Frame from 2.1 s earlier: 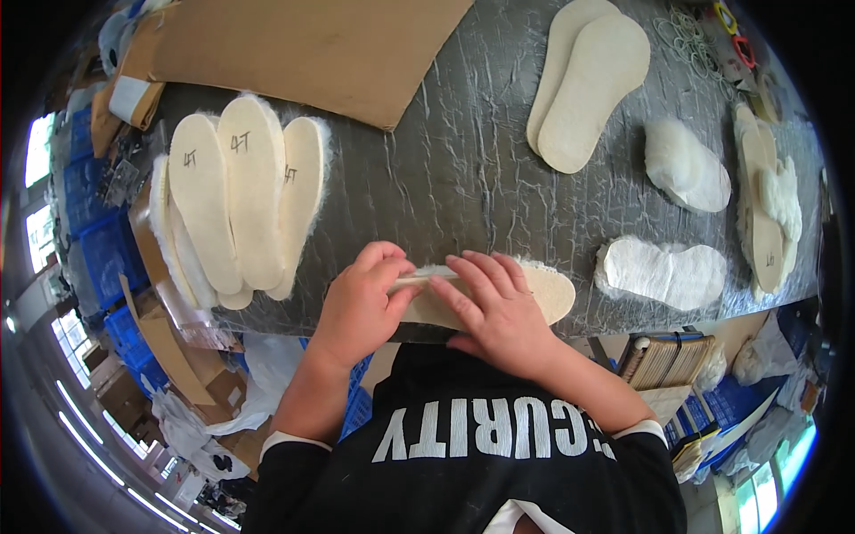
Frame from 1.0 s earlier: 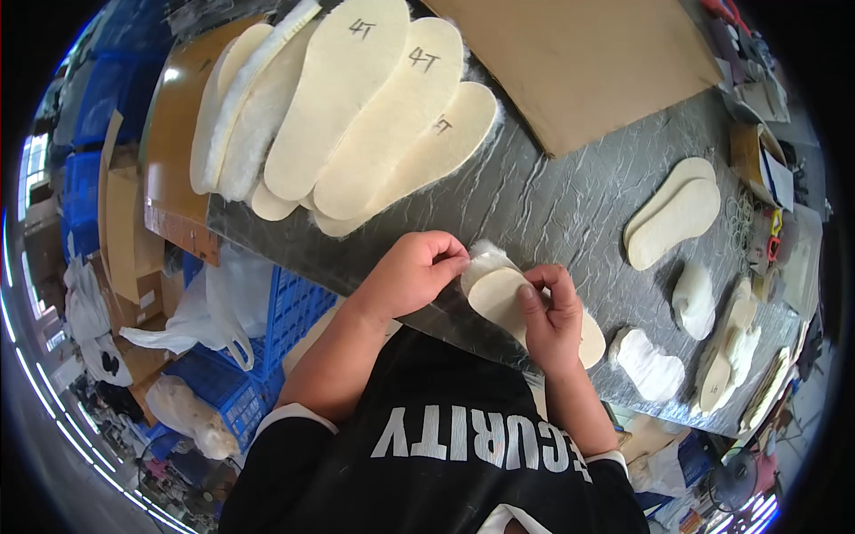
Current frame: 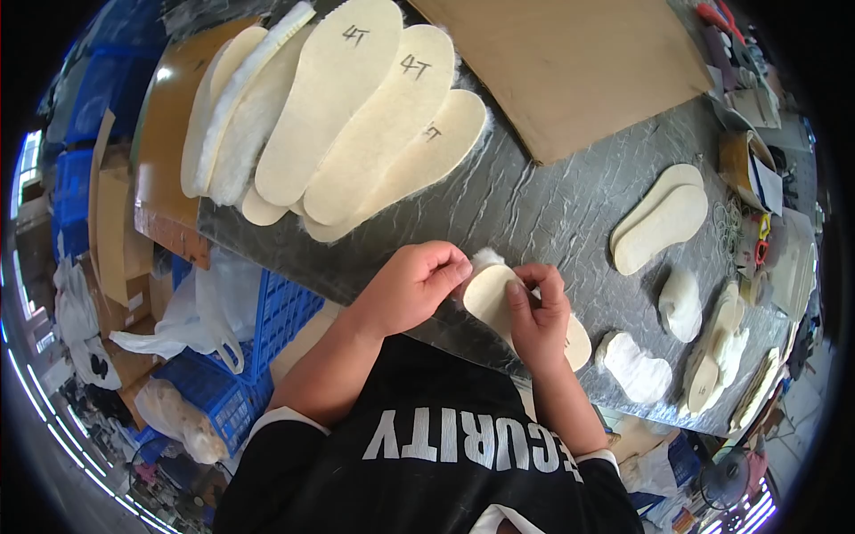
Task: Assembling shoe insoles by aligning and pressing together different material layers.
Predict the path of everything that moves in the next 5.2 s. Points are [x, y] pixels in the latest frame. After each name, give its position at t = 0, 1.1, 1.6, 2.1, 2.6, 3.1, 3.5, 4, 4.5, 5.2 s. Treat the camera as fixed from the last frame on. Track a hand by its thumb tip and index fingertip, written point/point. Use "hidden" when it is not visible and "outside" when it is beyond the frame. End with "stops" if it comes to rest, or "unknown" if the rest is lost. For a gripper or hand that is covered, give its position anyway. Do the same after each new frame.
beige 4T insole with white fleece layer: [514, 311] [503, 315] [503, 317] [502, 321] [505, 310] [509, 317] [514, 319] [526, 324] [495, 384] [489, 384]
left hand: [464, 281]/[466, 281] [430, 309]/[465, 266] [450, 329]/[466, 296] [457, 327]/[471, 309] [492, 302]/[488, 300] [492, 295]/[485, 298] [502, 293]/[498, 294] [517, 337]/[513, 320] [495, 391]/[504, 388] [495, 388]/[499, 384]
right hand: [504, 288]/[512, 276] [510, 340]/[508, 293] [490, 337]/[501, 312] [473, 343]/[501, 267] [474, 329]/[524, 254] [485, 334]/[534, 268] [499, 326]/[549, 272] [527, 333]/[532, 296] [512, 390]/[512, 377] [511, 388]/[512, 383]

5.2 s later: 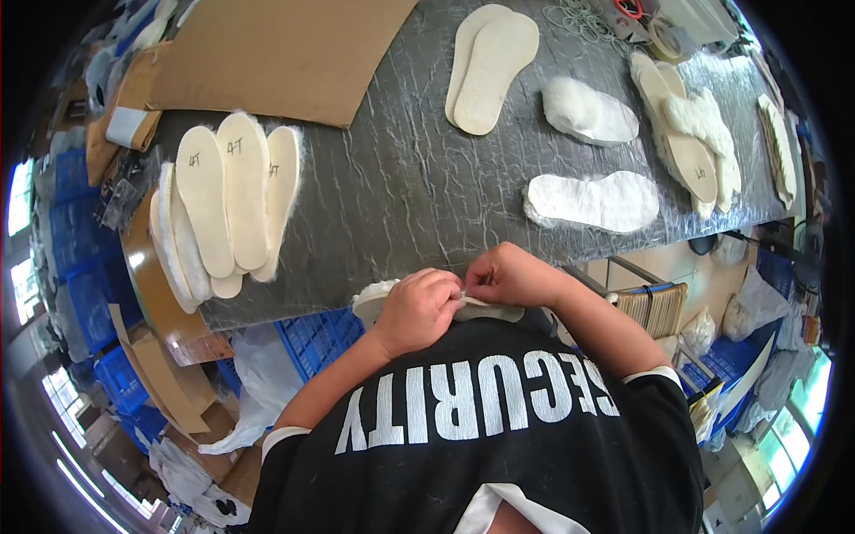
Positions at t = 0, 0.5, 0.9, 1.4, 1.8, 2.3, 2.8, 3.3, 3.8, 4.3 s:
beige 4T insole with white fleece layer: [448, 304] [449, 301] [449, 301] [446, 301] [442, 304] [436, 306] [417, 268] [415, 236] stops
left hand: [455, 305]/[453, 299] [453, 302]/[450, 298] [453, 303]/[449, 299] [457, 312]/[452, 293] [444, 297]/[432, 294] [424, 297]/[420, 294] [391, 254]/[391, 241] [414, 277]/[401, 204] [401, 266]/[395, 222] [404, 251]/[404, 240]
right hand: [472, 297]/[474, 293] [482, 325]/[474, 295] [475, 313]/[478, 294] [469, 304]/[471, 290] [466, 297]/[468, 287] [452, 287]/[455, 280] [461, 244]/[470, 244] [427, 278]/[432, 208] [459, 251]/[446, 229] [437, 255]/[448, 240]

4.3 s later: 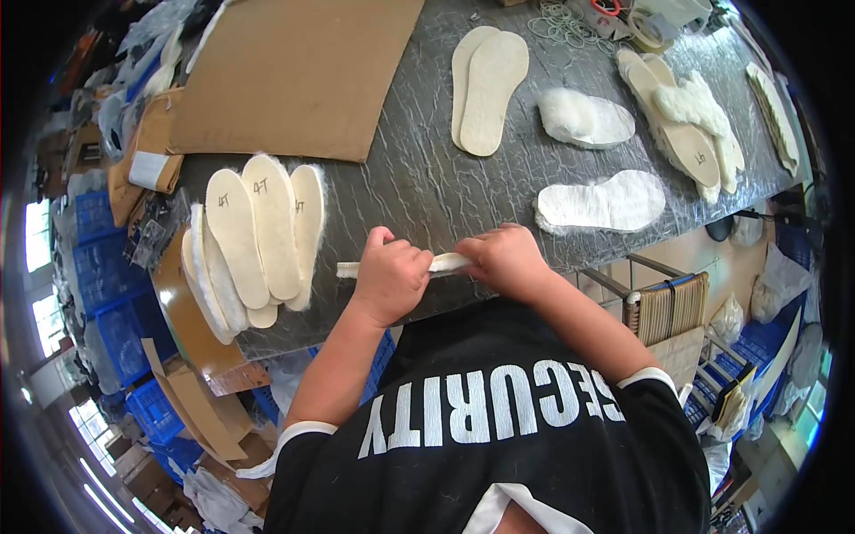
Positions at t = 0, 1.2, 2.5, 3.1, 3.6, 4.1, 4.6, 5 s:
beige 4T insole with white fleece layer: [434, 264] [419, 243] hidden [222, 278] stops
white fleece insole layer: [206, 35] [206, 35] [209, 33] [186, 29] [442, 217] [448, 248] [456, 247] [456, 247]
flat beige 4T insole: [492, 92] [492, 92] [492, 92] [492, 92] [492, 92] [492, 92] [492, 92] [488, 73]
left hand: [426, 274]/[425, 263] [371, 271]/[358, 265] [208, 59]/[205, 64] [175, 39]/[184, 28] [386, 284]/[397, 259] [373, 329]/[385, 315] [466, 153]/[447, 133] [465, 120]/[457, 117]
right hand: [457, 274]/[466, 259] [461, 271]/[462, 225] [435, 236]/[427, 208] [419, 220]/[411, 186] [503, 206]/[501, 197] [502, 232]/[510, 231] [505, 247]/[514, 247] [508, 257]/[508, 260]

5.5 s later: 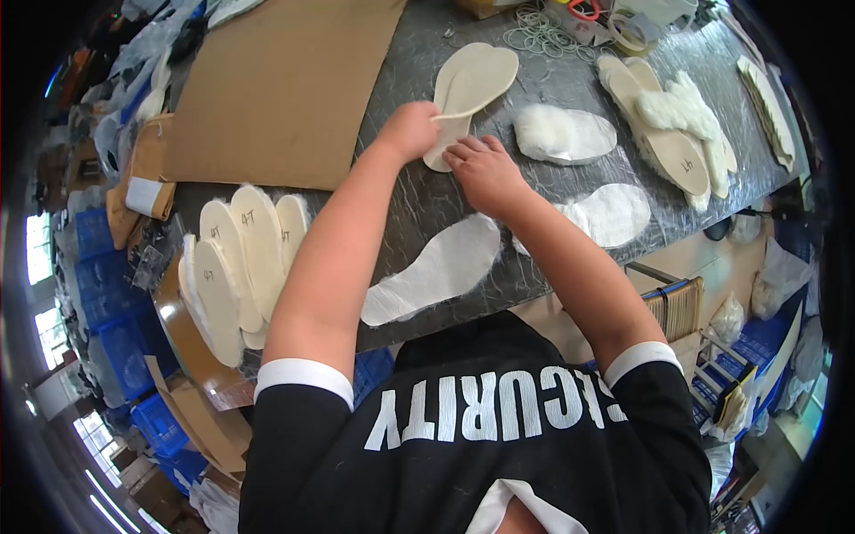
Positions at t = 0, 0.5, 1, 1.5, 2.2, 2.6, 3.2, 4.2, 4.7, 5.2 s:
white fleece insole layer: [434, 272] [434, 272] [434, 272] [434, 272] [434, 272] [434, 272] [434, 272] [412, 272] [383, 264] [381, 273]
flat beige 4T insole: [472, 87] [429, 107] [441, 289] [451, 270] [453, 266] [455, 267] [454, 264] [434, 279] [438, 267] [441, 271]
left hand: [432, 125]/[430, 123] [323, 183]/[331, 145] [418, 346]/[393, 288] [419, 319]/[412, 283] [421, 317]/[415, 279] [423, 316]/[417, 277] [427, 318]/[420, 278] [437, 315]/[445, 289] [436, 310]/[442, 276] [427, 301]/[427, 276]
right hand: [463, 176]/[448, 159] [468, 137]/[456, 123] [478, 254]/[455, 247] [489, 281]/[491, 251] [482, 283]/[477, 256] [482, 282]/[477, 254] [470, 305]/[474, 269] [456, 239]/[453, 238] [454, 232]/[452, 231] [456, 294]/[430, 260]

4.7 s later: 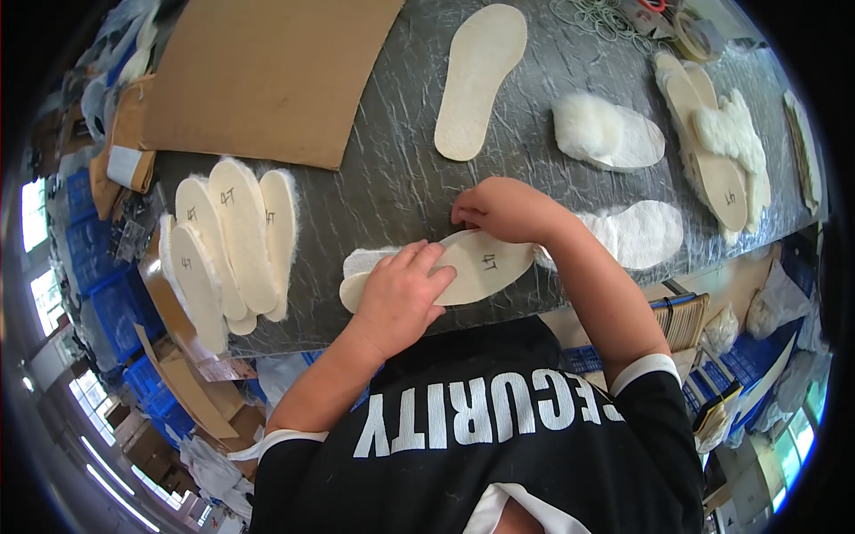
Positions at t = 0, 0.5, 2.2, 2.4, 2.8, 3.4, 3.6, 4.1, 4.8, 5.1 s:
white fleece insole layer: [381, 259] [377, 273] [410, 267] [411, 265] [427, 272] [432, 287] [419, 291] [413, 276] [399, 251] [393, 248]
flat beige 4T insole: [445, 274] [448, 283] [434, 283] [432, 279] [435, 277] [449, 282] [444, 294] [431, 275] [436, 259] [441, 254]
left hand: [436, 311]/[447, 277] [428, 305]/[430, 276] [387, 298]/[388, 291] [387, 289]/[390, 287] [387, 287]/[389, 282] [380, 324]/[378, 323] [374, 309]/[372, 312] [368, 296]/[374, 301] [376, 284]/[383, 282] [373, 281]/[381, 278]
right hand: [465, 225]/[462, 223] [461, 298]/[435, 259] [467, 312]/[449, 232] [465, 311]/[450, 230] [410, 309]/[395, 275] [415, 317]/[414, 310] [428, 333]/[423, 326] [399, 292]/[398, 283] [406, 257]/[407, 250] [411, 252]/[409, 244]

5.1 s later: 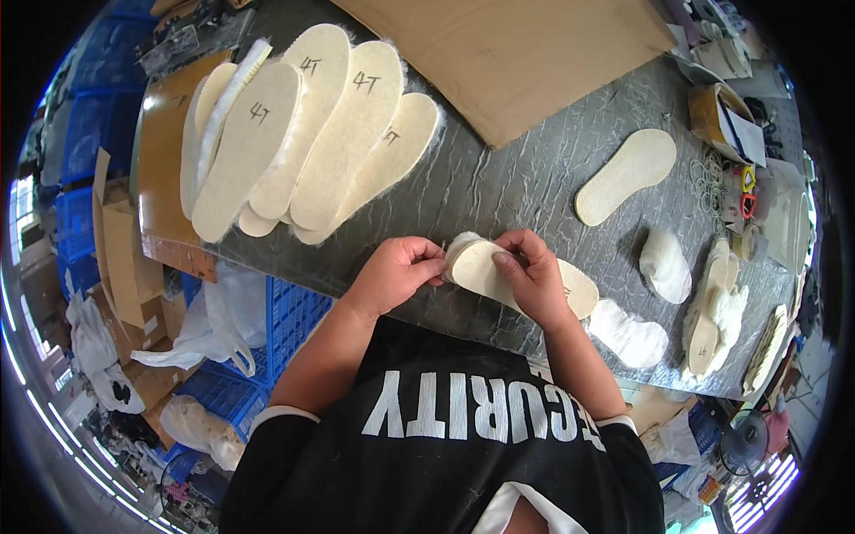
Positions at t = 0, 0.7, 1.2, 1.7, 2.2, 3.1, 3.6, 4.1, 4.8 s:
white fleece insole layer: [474, 246] [479, 244] [482, 244] [494, 265] [487, 266] [486, 238] [494, 248] [490, 253] [480, 242]
flat beige 4T insole: [520, 279] [524, 278] [525, 278] [504, 289] [494, 291] [467, 258] [471, 262] [467, 262] [461, 256]
left hand: [442, 264]/[448, 265] [450, 269]/[456, 271] [452, 266]/[456, 264] [435, 288]/[439, 268] [439, 276]/[435, 252] [437, 243]/[425, 211] [477, 269]/[446, 204] [474, 263]/[444, 202] [466, 245]/[428, 202]
right hand: [493, 261]/[496, 254] [494, 260]/[499, 250] [492, 258]/[499, 248] [493, 288]/[506, 250] [488, 288]/[495, 269] [472, 252]/[477, 240] [477, 255]/[485, 243] [470, 259]/[479, 243] [453, 318]/[482, 249]

